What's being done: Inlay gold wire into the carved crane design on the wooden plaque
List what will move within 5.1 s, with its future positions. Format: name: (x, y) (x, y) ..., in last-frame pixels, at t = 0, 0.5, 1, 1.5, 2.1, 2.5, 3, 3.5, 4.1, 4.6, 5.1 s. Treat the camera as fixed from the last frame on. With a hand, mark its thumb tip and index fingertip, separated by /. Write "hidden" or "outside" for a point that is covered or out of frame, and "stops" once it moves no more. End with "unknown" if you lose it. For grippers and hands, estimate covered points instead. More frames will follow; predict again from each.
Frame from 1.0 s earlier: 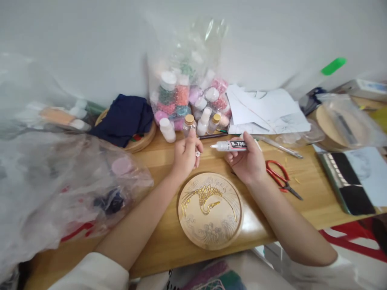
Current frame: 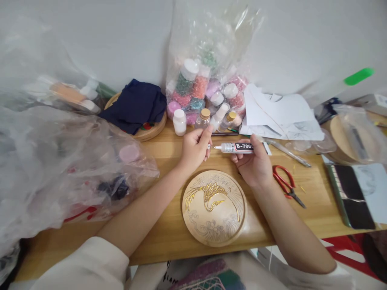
B-7000 glue tube: (243, 148) (243, 148) (243, 149) (247, 150) (240, 146) (234, 145) (231, 146) (224, 142) stops
small white glue cap: (209, 147) (209, 147) (209, 147) hidden hidden hidden hidden hidden (194, 145) stops
black tweezers: hidden hidden hidden hidden (249, 178) (249, 178) (255, 183) (257, 184) (281, 178) (274, 182) (276, 182)
left hand: (218, 124)/(208, 146) (218, 124)/(208, 146) (218, 125)/(208, 146) (211, 127)/(204, 149) (227, 144)/(222, 141) (221, 149)/(226, 143) (216, 149)/(223, 145) (213, 152)/(221, 147) (218, 154)/(226, 153) (219, 157)/(228, 158) (217, 154)/(227, 155)
right hand: (249, 129)/(239, 145) (249, 131)/(238, 145) (249, 131)/(239, 145) (256, 132)/(241, 146) (253, 128)/(233, 144) (239, 140)/(243, 153) (254, 188)/(253, 187) (259, 188)/(258, 187) (270, 178)/(269, 177) (269, 180)/(268, 179) (264, 179)/(264, 179)

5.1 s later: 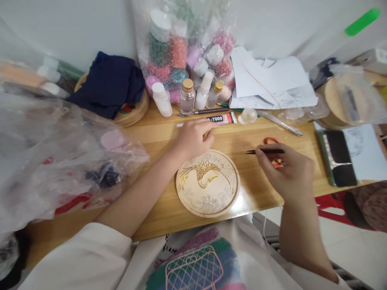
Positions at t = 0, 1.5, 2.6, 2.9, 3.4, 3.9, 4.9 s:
black tweezers: (266, 151) (249, 171) (246, 173) (238, 171) (223, 169) (221, 170) (219, 171)
right hand: (256, 152)/(256, 152) (235, 171)/(235, 170) (234, 171)/(232, 171) (227, 170)/(226, 169) (216, 167)/(215, 167) (213, 169)/(214, 167) (212, 170)/(212, 169)

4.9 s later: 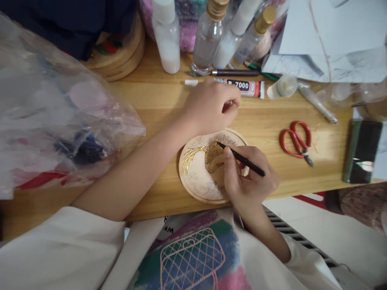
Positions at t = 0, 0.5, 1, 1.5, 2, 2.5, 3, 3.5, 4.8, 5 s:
black tweezers: (242, 159) (242, 159) (243, 160) (283, 135) (256, 115) stops
left hand: (233, 105)/(235, 112) (232, 106)/(235, 113) (231, 106)/(235, 113) (226, 100)/(236, 104) (212, 169)/(208, 141) (216, 170)/(210, 143) (217, 169)/(210, 141) (216, 170)/(213, 143) stops
right hand: (225, 154)/(225, 153) (225, 154)/(225, 154) (224, 156)/(225, 154) (261, 134)/(263, 141) (238, 117)/(240, 123) (242, 119)/(241, 124) (241, 118)/(239, 122) stops

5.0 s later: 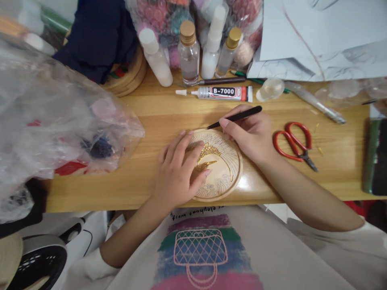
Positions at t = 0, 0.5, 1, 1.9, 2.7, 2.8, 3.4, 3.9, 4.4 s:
black tweezers: (236, 118) (237, 118) (246, 118) (235, 126) (236, 126) (236, 126) (236, 126) (247, 117) (243, 120)
round wooden crane plaque: (208, 164) (208, 166) (207, 175) (207, 174) (207, 173) stops
left hand: (206, 169)/(204, 146) (207, 170)/(202, 140) (215, 194)/(205, 158) (219, 188)/(212, 159) (218, 186)/(212, 159) (217, 186)/(212, 159) (217, 186)/(213, 159) (216, 183)/(207, 153) (215, 175)/(208, 148)
right hand: (216, 120)/(222, 125) (218, 121)/(224, 125) (227, 121)/(228, 122) (219, 130)/(223, 135) (217, 130)/(224, 135) (218, 130)/(223, 134) (216, 130)/(223, 134) (231, 117)/(227, 120) (228, 123)/(223, 124)

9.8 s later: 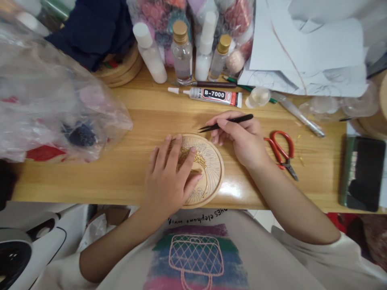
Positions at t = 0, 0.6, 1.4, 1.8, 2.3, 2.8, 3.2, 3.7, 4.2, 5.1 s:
round wooden crane plaque: (192, 171) (192, 170) (192, 170) (192, 170) (190, 170) (185, 172) (185, 173) (186, 171) stops
left hand: (197, 172)/(194, 151) (193, 173)/(194, 150) (196, 173)/(196, 152) (196, 173)/(196, 152) (180, 165)/(183, 151) (171, 134)/(170, 139) (185, 113)/(177, 129) (193, 136)/(191, 132) (197, 144)/(195, 138) (191, 135)/(196, 128)
right hand: (214, 119)/(209, 125) (214, 119)/(208, 126) (213, 117)/(208, 126) (214, 117)/(209, 126) (214, 118)/(209, 126) (215, 118)/(210, 126) (216, 122)/(215, 133) (215, 126)/(215, 136) (213, 127)/(214, 137) (218, 123)/(217, 134)

